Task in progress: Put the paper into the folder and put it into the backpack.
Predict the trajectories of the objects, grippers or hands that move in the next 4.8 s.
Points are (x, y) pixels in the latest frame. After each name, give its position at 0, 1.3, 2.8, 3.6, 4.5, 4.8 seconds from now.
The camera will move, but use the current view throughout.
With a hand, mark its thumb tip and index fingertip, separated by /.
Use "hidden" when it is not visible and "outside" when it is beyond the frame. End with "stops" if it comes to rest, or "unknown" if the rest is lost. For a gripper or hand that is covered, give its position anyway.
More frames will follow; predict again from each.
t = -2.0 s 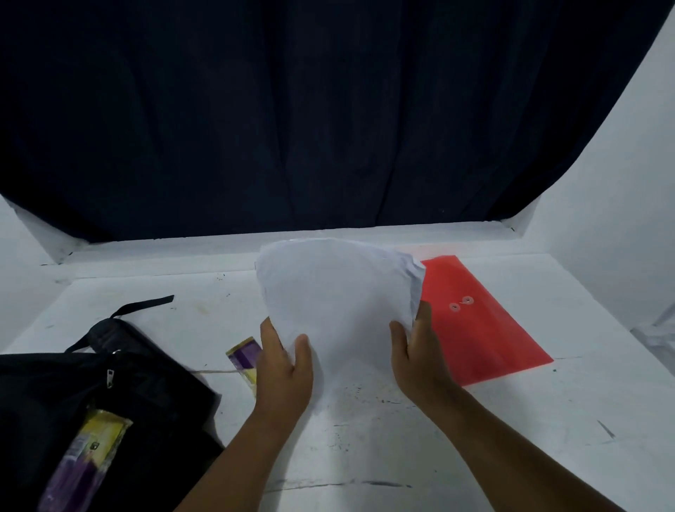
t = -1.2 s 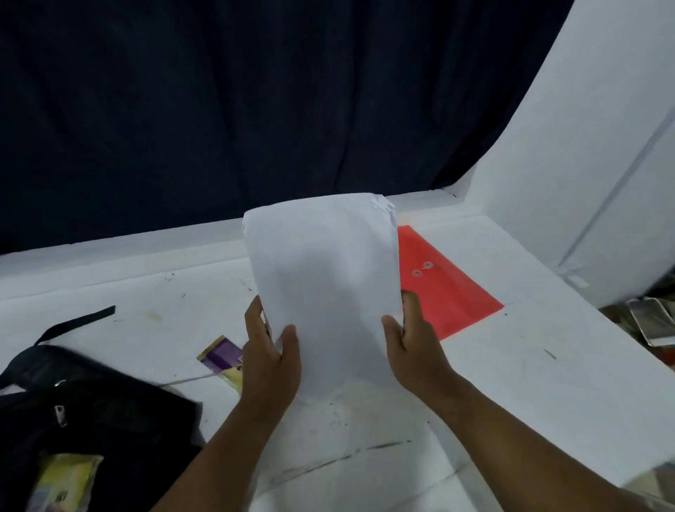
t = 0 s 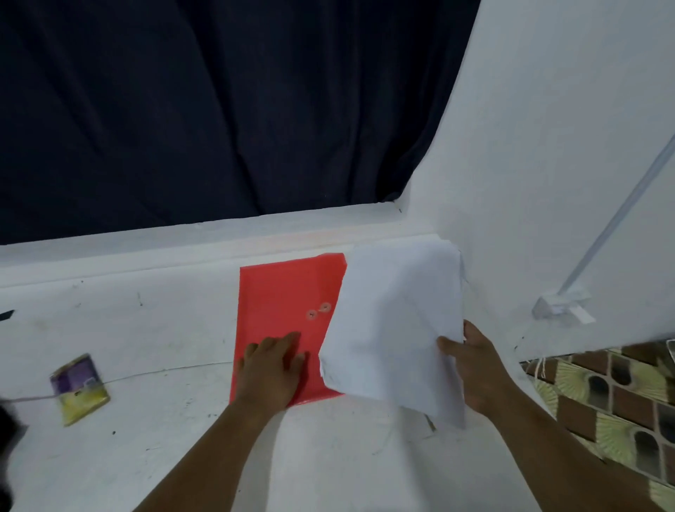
stack of white paper: (395, 327) (383, 309) (348, 385) (336, 379) (298, 377) (292, 374)
red plastic string-tie folder: (297, 327) (293, 344) (263, 362) (285, 383) (278, 381) (275, 378)
left hand: (301, 348)/(296, 337) (361, 397)/(348, 360) (308, 407)/(299, 355) (238, 391)/(227, 376) (213, 386)/(216, 358) (212, 385)/(214, 357)
right hand: (436, 342)/(437, 323) (402, 348)/(405, 330) (382, 393)/(384, 370) (370, 372)/(380, 345) (353, 357)/(349, 341) (348, 357)/(346, 359)

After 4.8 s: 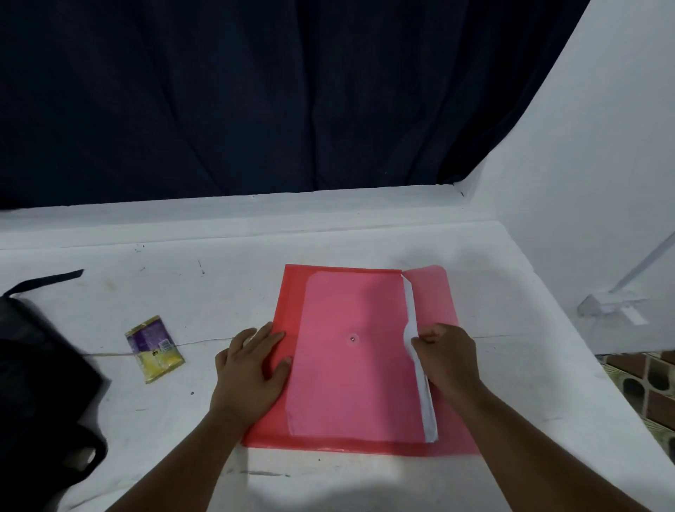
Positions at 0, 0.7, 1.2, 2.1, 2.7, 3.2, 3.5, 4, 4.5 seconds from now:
right hand: (418, 341)/(415, 343) (430, 343)/(413, 323) (415, 345)/(410, 327) (418, 346)/(425, 357) (405, 340)/(403, 327) (409, 350)/(408, 327) (399, 345)/(408, 322) (401, 347)/(403, 328) (406, 342)/(410, 326)

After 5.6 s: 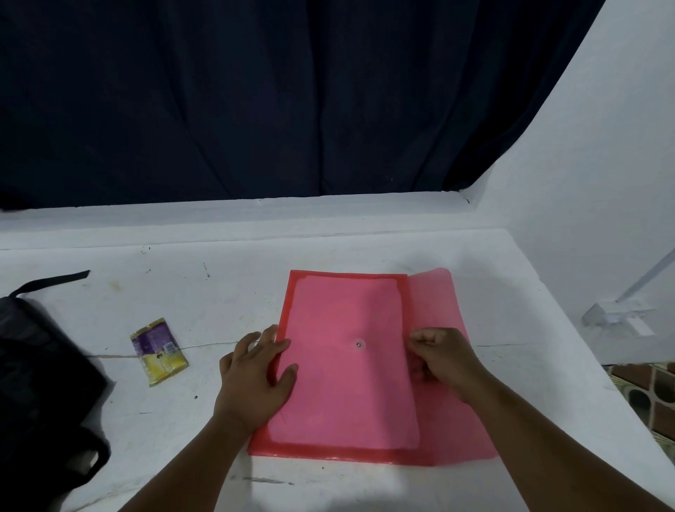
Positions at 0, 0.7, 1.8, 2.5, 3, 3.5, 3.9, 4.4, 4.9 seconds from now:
stack of white paper: (345, 359) (342, 387) (301, 435) stops
red plastic string-tie folder: (349, 362) (345, 384) (303, 424) (301, 421) (303, 421) (305, 421) (302, 422) (300, 422) (306, 422)
left hand: (295, 365)/(289, 339) (289, 373)/(288, 365) (264, 391)/(268, 364) (252, 360)/(265, 357) (258, 363)/(262, 368) (266, 370)/(264, 360) (254, 363)/(262, 355) (265, 375)/(264, 361) (267, 376)/(262, 362)
right hand: (409, 346)/(402, 341) (362, 387)/(378, 335) (309, 388)/(310, 371) (295, 379)/(300, 357) (315, 361)/(314, 376) (334, 373)/(329, 375) (324, 359)/(320, 371) (320, 348)/(314, 338) (324, 391)/(329, 398)

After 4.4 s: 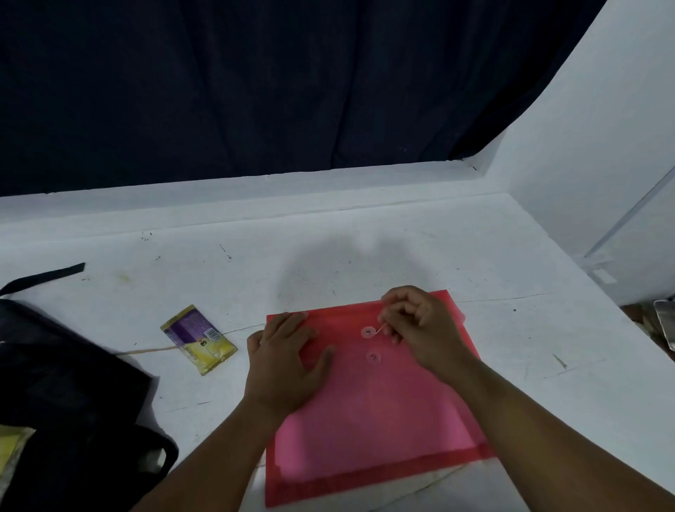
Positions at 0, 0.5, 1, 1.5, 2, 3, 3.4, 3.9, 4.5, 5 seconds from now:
left hand: (328, 348)/(317, 337) (327, 349)/(315, 338) (327, 348)/(315, 338) (327, 349)/(317, 337) (329, 350)/(316, 336) (351, 381)/(340, 337) (356, 381)/(339, 341) (361, 378)/(351, 342) (355, 384)/(347, 338) (355, 382)/(347, 343)
right hand: (387, 314)/(382, 303) (390, 356)/(399, 361) (436, 355)/(448, 360) (403, 360)/(399, 333) (399, 350)/(399, 349) (398, 353)/(397, 362) (401, 352)/(390, 355) (394, 373)/(391, 383) (371, 345)/(360, 352) (362, 338)/(370, 333)

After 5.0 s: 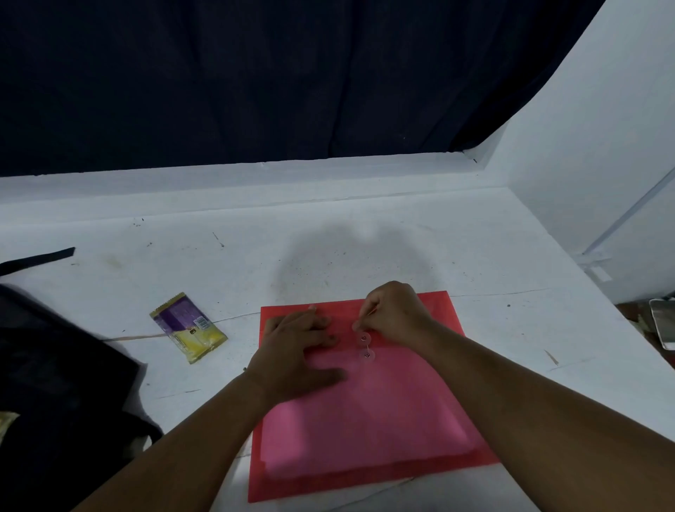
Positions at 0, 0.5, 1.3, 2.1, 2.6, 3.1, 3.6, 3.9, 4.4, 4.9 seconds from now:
right hand: (353, 330)/(362, 325) (385, 349)/(385, 355) (354, 346)/(352, 345) (386, 339)/(390, 346) (395, 367)/(399, 380) (354, 335)/(351, 338) (348, 334)/(358, 329) (363, 329)/(373, 326) (385, 346)/(385, 360) (374, 345)/(361, 347)

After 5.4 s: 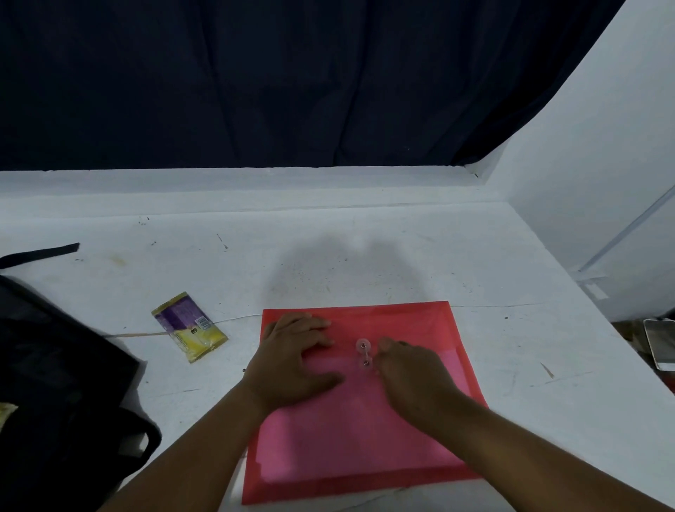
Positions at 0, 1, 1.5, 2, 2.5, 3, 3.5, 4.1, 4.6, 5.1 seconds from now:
stack of white paper: (365, 402) (365, 402) (365, 402) (365, 402) (374, 407) (376, 414) (252, 472) (210, 432) (252, 398) (272, 354)
red plastic string-tie folder: (365, 393) (366, 391) (367, 392) (367, 395) (375, 400) (378, 405) (248, 461) (209, 422) (253, 389) (274, 346)
black backpack: (57, 399) (57, 399) (57, 399) (57, 399) (57, 399) (57, 399) (57, 399) (57, 399) (57, 399) outside
purple and yellow snack packet: (5, 413) (5, 413) (5, 413) (5, 413) (5, 413) (5, 413) (5, 413) (5, 413) outside hidden
left hand: (342, 379)/(334, 342) (339, 377)/(332, 341) (334, 362)/(327, 340) (285, 371)/(268, 347) (287, 388)/(275, 373) (281, 407)/(265, 365) outside/(5, 486) outside outside outside
right hand: (390, 359)/(377, 357) (356, 360)/(361, 363) (365, 358)/(362, 359) (428, 372)/(435, 338) (435, 376)/(450, 347) (440, 370)/(453, 324) (331, 381)/(321, 358) (307, 395)/(312, 361) (342, 382)/(355, 350) (361, 347)/(371, 320)

